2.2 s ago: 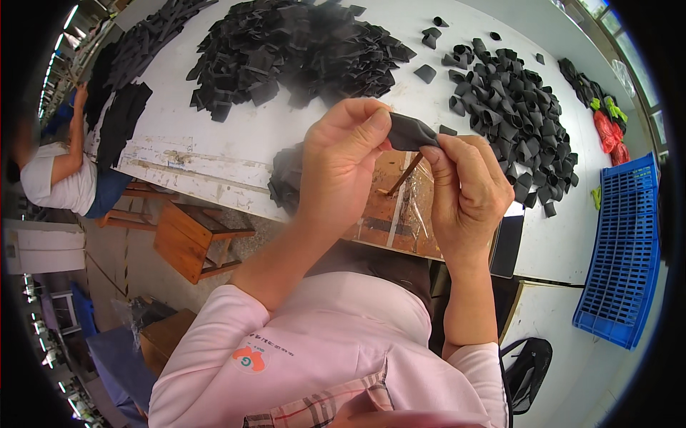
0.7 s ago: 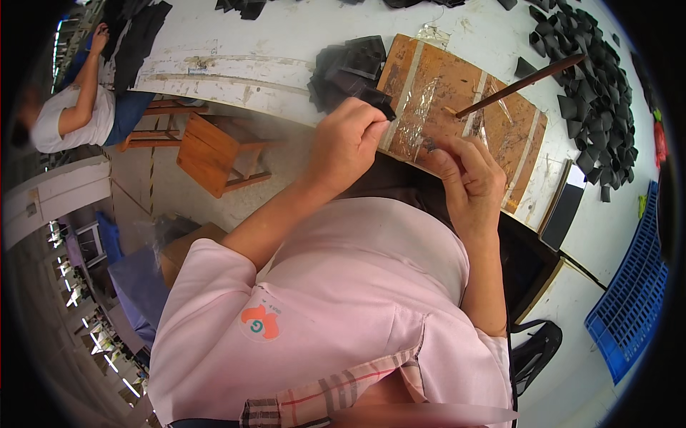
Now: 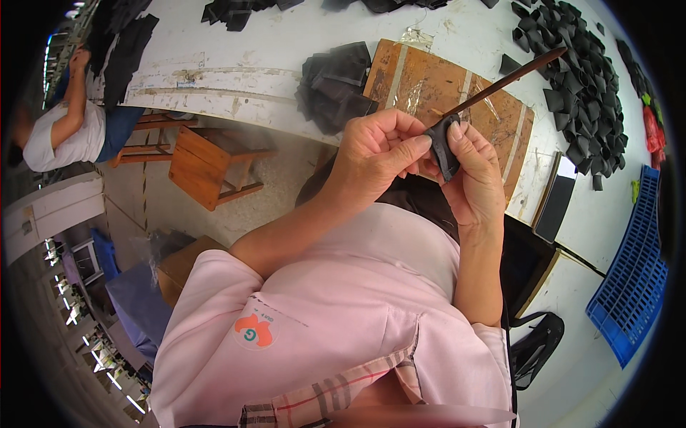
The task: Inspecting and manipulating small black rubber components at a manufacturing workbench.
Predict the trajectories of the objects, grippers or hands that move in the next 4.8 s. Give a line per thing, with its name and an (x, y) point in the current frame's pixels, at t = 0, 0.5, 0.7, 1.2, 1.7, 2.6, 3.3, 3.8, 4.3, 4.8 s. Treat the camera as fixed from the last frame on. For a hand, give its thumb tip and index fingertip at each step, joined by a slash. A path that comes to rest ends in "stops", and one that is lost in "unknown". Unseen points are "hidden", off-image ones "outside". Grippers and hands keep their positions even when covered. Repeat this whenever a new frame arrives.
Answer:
small black rubber sleeve: (444, 147) (441, 131) (448, 128) (454, 109) (465, 105) (515, 96) (526, 81) (513, 43) (529, 77) (516, 62)
left hand: (426, 140)/(428, 138) (433, 134)/(429, 133) (438, 132)/(431, 129) (440, 122)/(438, 117) (447, 117)/(451, 111) (489, 75)/(497, 68) (528, 65)/(530, 43) (464, 2)/(480, 3) (512, 53)/(512, 44) (503, 42)/(504, 34)
right hand: (456, 126)/(444, 136) (450, 130)/(460, 124) (447, 141)/(459, 132) (456, 137)/(462, 123) (463, 130)/(468, 113) (548, 89)/(527, 110) (542, 80)/(539, 74) (522, 77)/(542, 65) (524, 89)/(526, 78) (519, 86)/(523, 79)

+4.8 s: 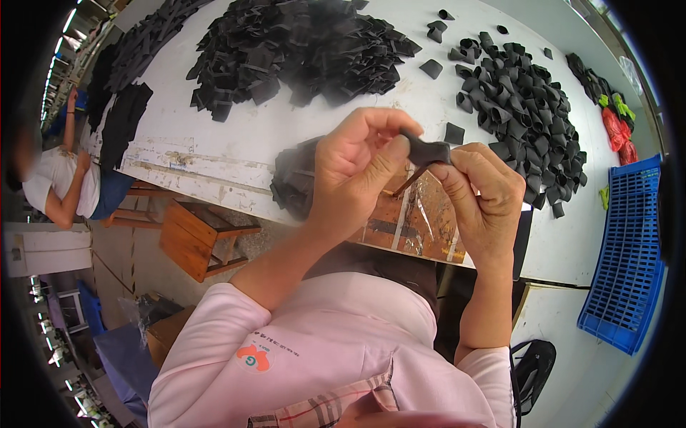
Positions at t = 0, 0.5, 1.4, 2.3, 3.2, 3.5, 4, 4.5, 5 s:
small black rubber sleeve: hidden hidden (359, 202) (371, 207) (391, 211) (385, 211) (403, 209) (425, 156) (443, 169)
left hand: (410, 141)/(413, 132) (408, 145)/(404, 135) (348, 201)/(352, 192) (356, 187)/(359, 187) (378, 217)/(376, 215) (375, 206)/(375, 202) (388, 198)/(392, 192) (401, 142)/(407, 135) (442, 154)/(448, 135)
right hand: (434, 168)/(438, 161) (445, 157)/(452, 147) (376, 222)/(380, 203) (388, 200)/(388, 200) (391, 220)/(403, 210) (392, 212)/(395, 208) (422, 202)/(415, 220) (448, 133)/(437, 161) (440, 173)/(459, 149)

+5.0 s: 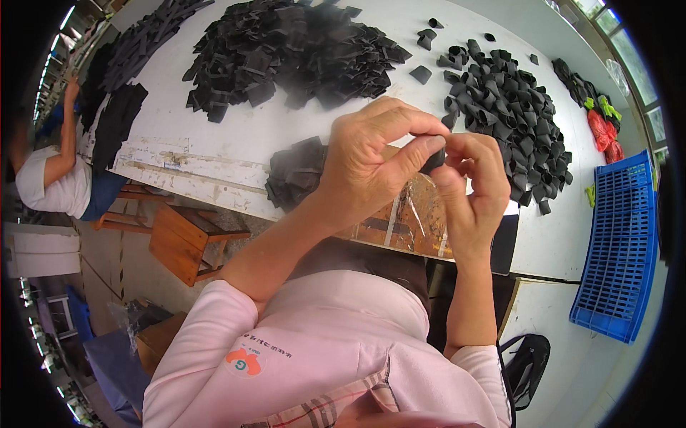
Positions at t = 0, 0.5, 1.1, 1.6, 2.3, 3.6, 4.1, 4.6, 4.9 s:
small black rubber sleeve: (433, 158) (410, 139) (408, 145) hidden hidden hidden hidden hidden hidden
small black rubber sleeve: hidden hidden hidden hidden (393, 225) (383, 192) (392, 200) (424, 153) (438, 155)
left hand: (432, 145)/(438, 127) (383, 121)/(387, 119) (384, 132)/(385, 132) (342, 163)/(334, 156) (374, 207)/(383, 204) (376, 199)/(377, 197) (375, 191)/(380, 183) (406, 149)/(412, 136) (430, 150)/(441, 127)
right hand: (431, 162)/(448, 141) (422, 151)/(429, 149) (420, 153)/(425, 155) (439, 183)/(420, 192) (409, 212)/(404, 213) (391, 204)/(396, 197) (412, 194)/(404, 210) (433, 134)/(426, 158) (421, 164)/(446, 138)

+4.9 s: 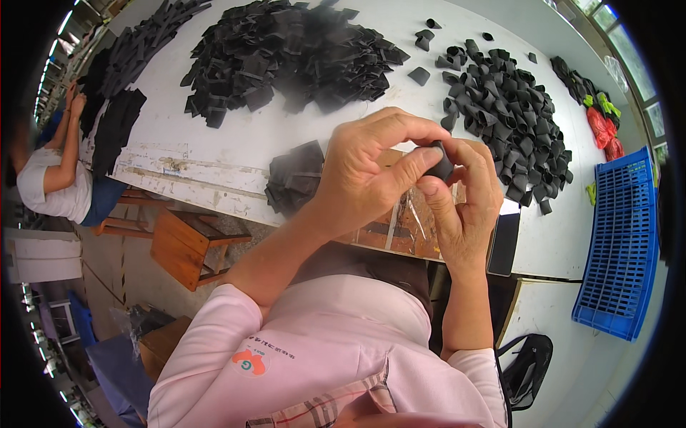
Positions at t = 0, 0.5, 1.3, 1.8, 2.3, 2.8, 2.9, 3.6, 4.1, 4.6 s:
small black rubber sleeve: (437, 162) (433, 155) (434, 155) (436, 157) (417, 139) (408, 140) (405, 138) (556, 105) hidden hidden
left hand: (429, 156)/(439, 132) (432, 138)/(430, 135) (414, 124)/(413, 107) (418, 132)/(425, 120) (388, 115)/(398, 114) (369, 119)/(383, 125) (366, 115)/(380, 122) (331, 166)/(327, 159) (313, 173)/(317, 173) (308, 157)/(308, 155)
right hand: (420, 171)/(445, 143) (416, 159)/(434, 149) (416, 159)/(432, 149) (415, 160)/(432, 151) (417, 159)/(433, 151) (423, 153)/(430, 156) (423, 153)/(430, 156) (523, 128)/(494, 121) (402, 217)/(393, 223) (386, 221)/(383, 225)

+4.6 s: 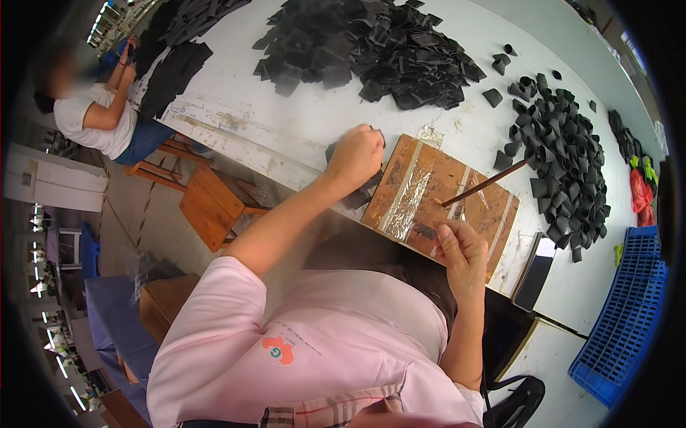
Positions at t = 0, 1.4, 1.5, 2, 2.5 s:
small black rubber sleeve: (377, 137) (502, 182) (517, 157) (509, 174) (495, 160)
left hand: (378, 146)/(378, 144) (487, 161)/(493, 151) (491, 138)/(500, 135) (511, 163)/(520, 145) (476, 137)/(482, 130)
right hand: (444, 227)/(438, 231) (528, 170)/(509, 191) (539, 148)/(515, 165) (505, 182)/(521, 171) (507, 173)/(512, 175)

